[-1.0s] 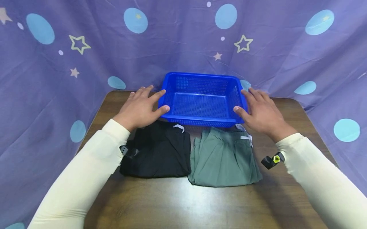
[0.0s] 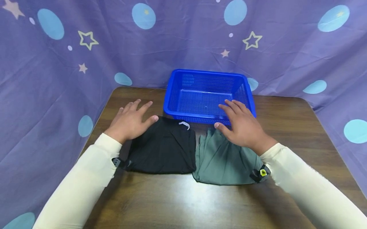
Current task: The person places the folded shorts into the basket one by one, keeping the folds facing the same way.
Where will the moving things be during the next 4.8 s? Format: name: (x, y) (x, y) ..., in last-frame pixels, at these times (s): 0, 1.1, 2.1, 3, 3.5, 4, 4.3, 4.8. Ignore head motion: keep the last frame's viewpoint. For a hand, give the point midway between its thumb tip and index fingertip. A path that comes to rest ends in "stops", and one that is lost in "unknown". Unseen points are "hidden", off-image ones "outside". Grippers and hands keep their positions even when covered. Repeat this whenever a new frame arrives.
folded black shorts: (164, 146) (164, 146) (164, 145) (166, 145) (166, 143) (166, 144) (167, 144) (170, 139)
left hand: (149, 110) (140, 128) (140, 140) (143, 141) (143, 135) (142, 137) (141, 141) (143, 136)
right hand: (213, 115) (195, 142) (189, 149) (182, 145) (183, 143) (186, 143) (188, 143) (190, 141)

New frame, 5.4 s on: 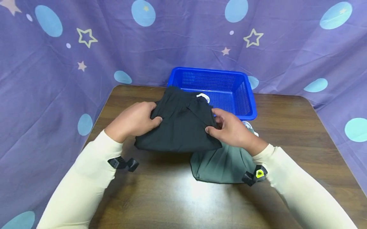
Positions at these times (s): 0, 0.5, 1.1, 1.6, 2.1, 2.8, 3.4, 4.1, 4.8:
folded black shorts: (181, 122) (192, 110) (203, 99) (209, 92) (210, 88) (211, 90) (209, 94) (210, 102) (209, 101)
left hand: (154, 117) (165, 104) (178, 91) (184, 83) (187, 80) (191, 83) (191, 88) (188, 96) (189, 100)
right hand: (201, 123) (210, 110) (220, 100) (225, 92) (226, 88) (227, 90) (225, 95) (224, 99) (223, 104)

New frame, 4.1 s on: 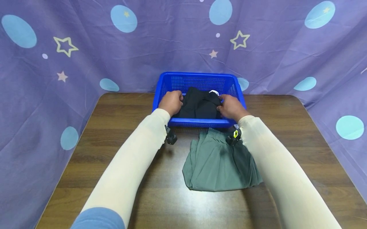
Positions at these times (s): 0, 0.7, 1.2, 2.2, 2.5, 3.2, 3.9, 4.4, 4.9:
left hand: (177, 101) (178, 105) (182, 98) (186, 103) (185, 109) (188, 129) (186, 144) (186, 151) (190, 155)
right hand: (214, 103) (213, 108) (215, 103) (238, 107) (245, 112) (244, 126) (244, 134) (244, 143) (242, 150)

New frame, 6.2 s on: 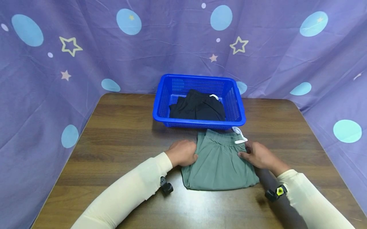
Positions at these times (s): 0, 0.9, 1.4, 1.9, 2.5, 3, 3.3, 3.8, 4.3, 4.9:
folded green shorts: (220, 160) (219, 162) (217, 160) (215, 159) (214, 153) (210, 143) (207, 138) (206, 130) (205, 126) (204, 121)
left hand: (189, 157) (186, 156) (182, 152) (179, 150) (176, 143) (172, 132) (169, 127) (169, 120) (168, 116) (167, 109)
right hand: (237, 154) (239, 153) (238, 150) (236, 146) (238, 141) (234, 133) (232, 128) (230, 122) (227, 117) (225, 112)

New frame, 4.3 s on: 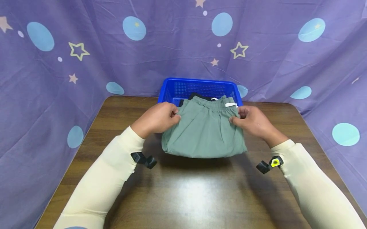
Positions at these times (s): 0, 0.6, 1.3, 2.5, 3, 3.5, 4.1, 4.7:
folded green shorts: (205, 127) (204, 122) (204, 117) (204, 107) (203, 104) stops
left hand: (170, 117) (169, 111) (169, 106) (170, 97) (169, 94) (170, 92) (172, 91) (173, 93)
right hand: (227, 119) (226, 114) (225, 110) (224, 99) (224, 97) (223, 93) stops

